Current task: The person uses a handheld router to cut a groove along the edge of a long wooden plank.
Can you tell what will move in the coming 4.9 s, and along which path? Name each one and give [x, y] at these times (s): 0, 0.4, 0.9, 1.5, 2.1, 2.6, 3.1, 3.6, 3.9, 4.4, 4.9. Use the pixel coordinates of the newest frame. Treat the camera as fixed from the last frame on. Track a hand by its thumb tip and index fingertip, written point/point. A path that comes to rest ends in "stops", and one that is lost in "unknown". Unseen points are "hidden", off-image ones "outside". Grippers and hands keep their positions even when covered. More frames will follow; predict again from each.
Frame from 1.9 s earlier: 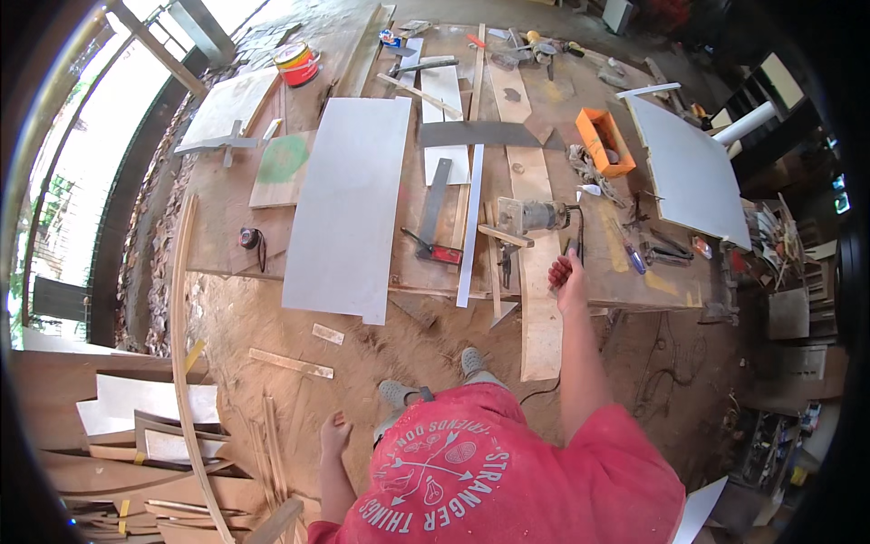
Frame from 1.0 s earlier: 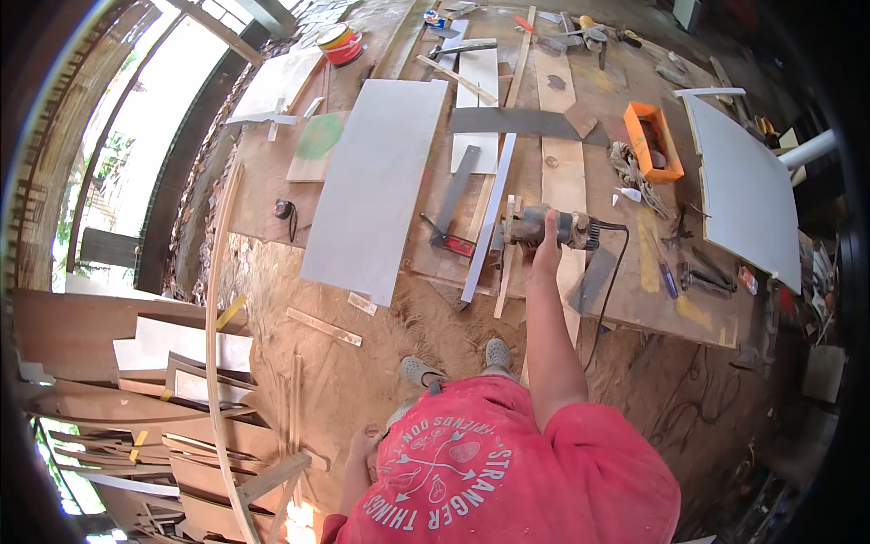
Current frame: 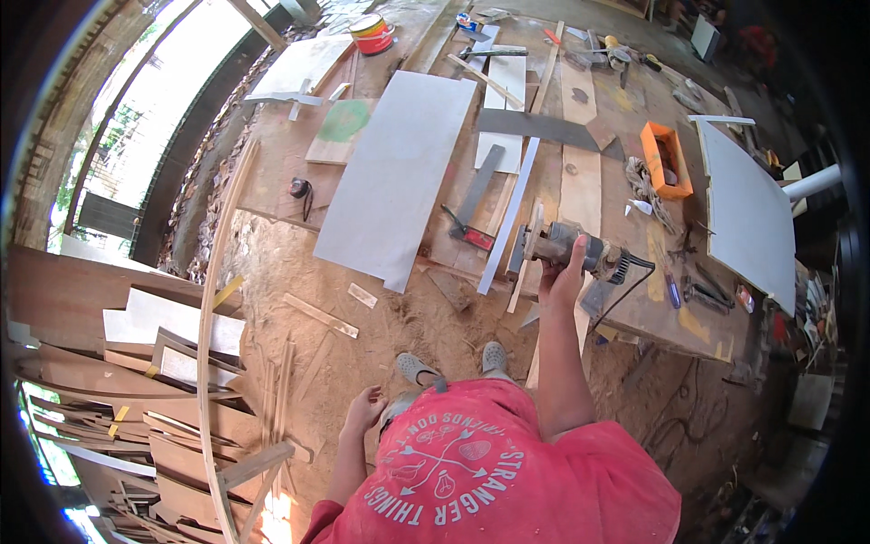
handheld corded trim router: [568, 249] [556, 271] [398, 331] [324, 286] [341, 320] [357, 319] [347, 318] [331, 320] [326, 322] [332, 314] [335, 316]
purple-handled screwdriver: [670, 283] [670, 283] [670, 283] [670, 283] [672, 267] [548, 305] [370, 364] [326, 365] [326, 363] [358, 348] [581, 285]
left hand: [387, 400]/[378, 387] [396, 388]/[389, 374] [361, 298]/[411, 304] [296, 273]/[325, 256] [317, 316]/[338, 286] [341, 313]/[348, 273] [326, 312]/[346, 275] [324, 313]/[332, 269] [325, 314]/[332, 268] [334, 308]/[340, 265] [333, 305]/[334, 276]
right hand: [584, 239]/[571, 232] [559, 267]/[565, 259] [379, 340]/[392, 309] [551, 333]/[540, 328] [660, 277]/[665, 275] [535, 300]/[534, 274] [426, 355]/[416, 332] [406, 356]/[387, 342] [404, 360]/[386, 337] [414, 348]/[413, 320] [580, 281]/[582, 279]

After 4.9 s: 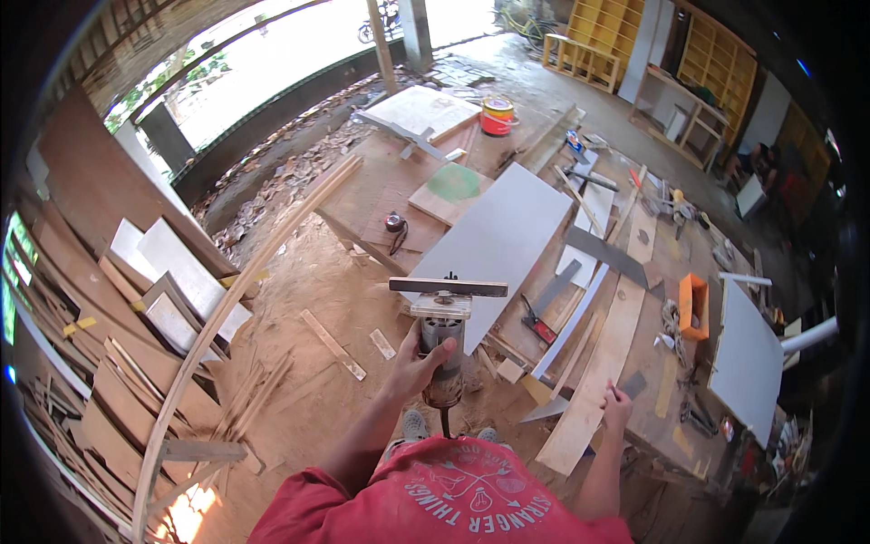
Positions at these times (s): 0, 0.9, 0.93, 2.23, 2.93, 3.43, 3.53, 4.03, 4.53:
handheld corded trim router: [440, 351] [383, 407] [382, 411] [226, 394] [168, 420] [156, 398] [157, 393] [146, 390] [152, 450]
purple-handled screwdriver: [610, 390] [638, 355] [638, 355] hidden hidden hidden hidden hidden hidden
left hand: [451, 341]/[444, 317] [349, 399]/[362, 390] [347, 403]/[361, 393] [212, 429]/[213, 421] [168, 433]/[148, 417] [138, 455]/[138, 454] [139, 458]/[140, 457] [162, 477]/[160, 476] [171, 482]/[160, 465]
right hand: [607, 388]/[606, 388] [432, 465]/[415, 438] [426, 464]/[414, 438] [223, 417]/[219, 386] [173, 434]/[172, 414] [158, 416]/[160, 397] [157, 408]/[162, 392] [146, 405]/[146, 389] [150, 449]/[151, 440]

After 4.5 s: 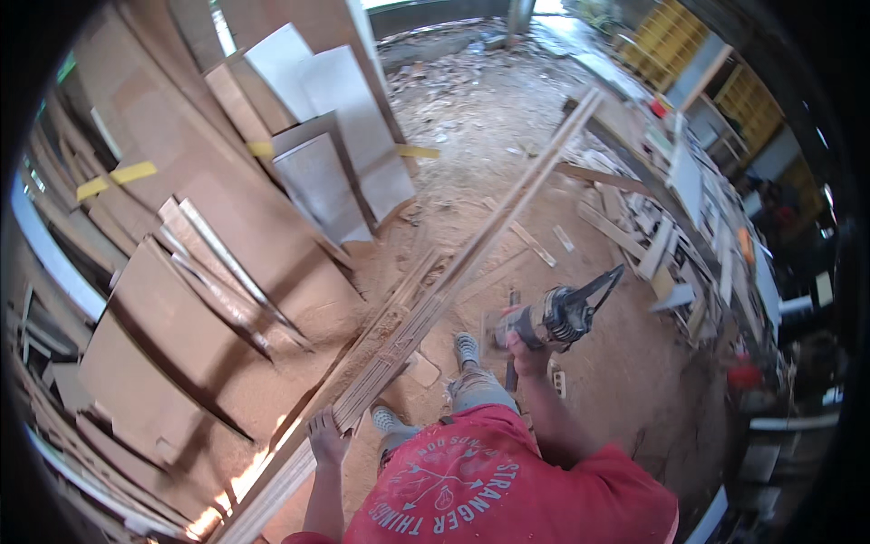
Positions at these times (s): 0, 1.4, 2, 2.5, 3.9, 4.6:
handheld corded trim router: [544, 324] [502, 425] [476, 366] [447, 307] [410, 376] [428, 375]
left hand: [353, 434]/[330, 408] [368, 406]/[360, 372] [382, 407]/[371, 371] [383, 393]/[369, 365] [418, 376]/[420, 352] [366, 366]/[363, 347]
right hand: [507, 335]/[517, 313] [466, 425]/[483, 418] [444, 368]/[453, 362] [419, 311]/[434, 308] [399, 389]/[426, 374] [400, 382]/[421, 367]

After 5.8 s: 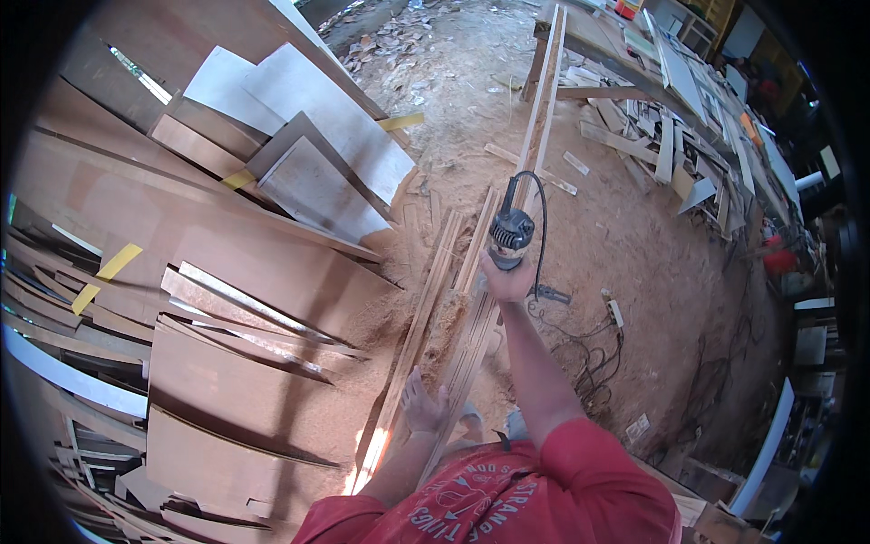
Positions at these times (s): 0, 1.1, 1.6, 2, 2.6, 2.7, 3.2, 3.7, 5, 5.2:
handheld corded trim router: [510, 239] [511, 223] [496, 265] [503, 241] [495, 267] [501, 261] [513, 208] [492, 280] [501, 242] [495, 253]
right hand: [480, 254]/[500, 247] [486, 235]/[507, 225] [471, 276]/[493, 266] [479, 249]/[503, 236] [472, 275]/[495, 260] [475, 269]/[498, 250] [488, 225]/[505, 220] [465, 289]/[487, 274] [475, 254]/[498, 242] [468, 273]/[489, 267]

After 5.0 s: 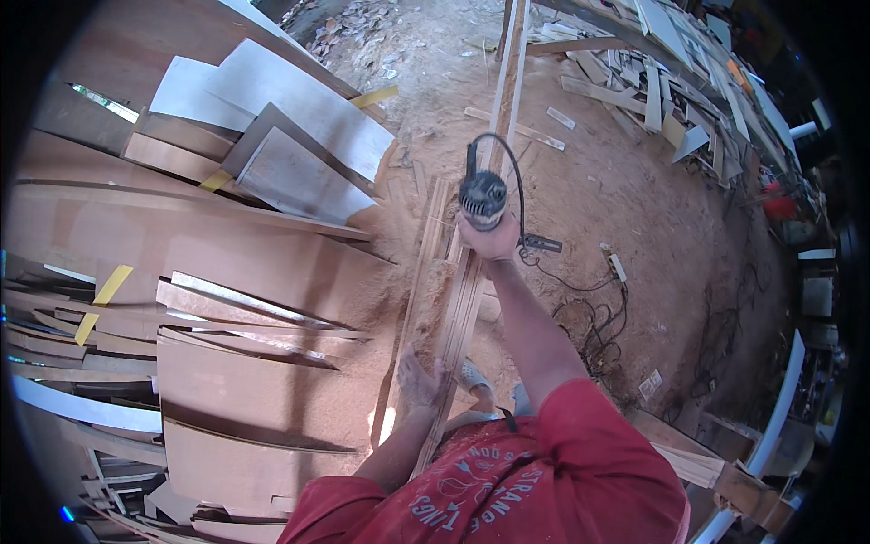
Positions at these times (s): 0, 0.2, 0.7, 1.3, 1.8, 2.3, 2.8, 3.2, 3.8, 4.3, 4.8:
handheld corded trim router: [483, 204] [477, 217] [462, 261] [459, 263] [465, 248] [455, 275] [472, 221] [486, 165] [510, 77] [510, 92] [488, 164]
left hand: [438, 362]/[406, 344] [439, 361]/[407, 343] [437, 363]/[406, 345] [436, 361]/[406, 344] [435, 362]/[406, 344] [435, 361]/[405, 345] [436, 361]/[405, 344] [436, 366]/[405, 348] [436, 386]/[404, 361] [437, 381]/[402, 361] [435, 376]/[404, 353]
right hand: [456, 220]/[479, 205] [451, 241]/[474, 231] [442, 276]/[463, 252] [437, 283]/[462, 261] [447, 263]/[472, 233] [437, 289]/[459, 264] [452, 235]/[474, 211] [465, 176]/[485, 161] [487, 89]/[507, 83] [484, 103]/[502, 96] [468, 177]/[488, 160]

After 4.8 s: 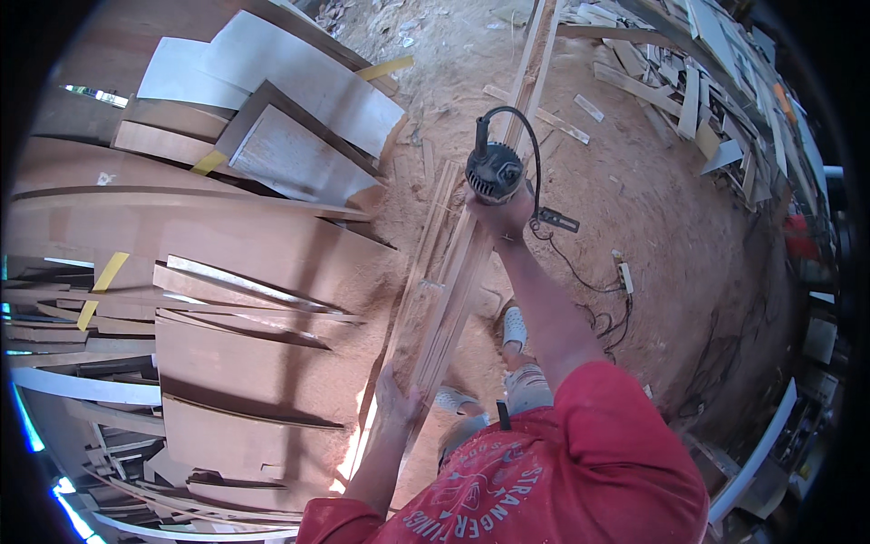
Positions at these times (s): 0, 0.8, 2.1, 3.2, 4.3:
handheld corded trim router: [495, 175] [473, 249] [445, 299] [515, 242] [494, 242]
left hand: [416, 387]/[388, 361] [420, 376]/[390, 352] [415, 370]/[390, 349] [430, 421]/[400, 396] [444, 362]/[423, 331]
right hand: [470, 189]/[495, 171] [447, 265]/[470, 243] [419, 315]/[446, 299] [477, 262]/[495, 253] [457, 265]/[476, 256]

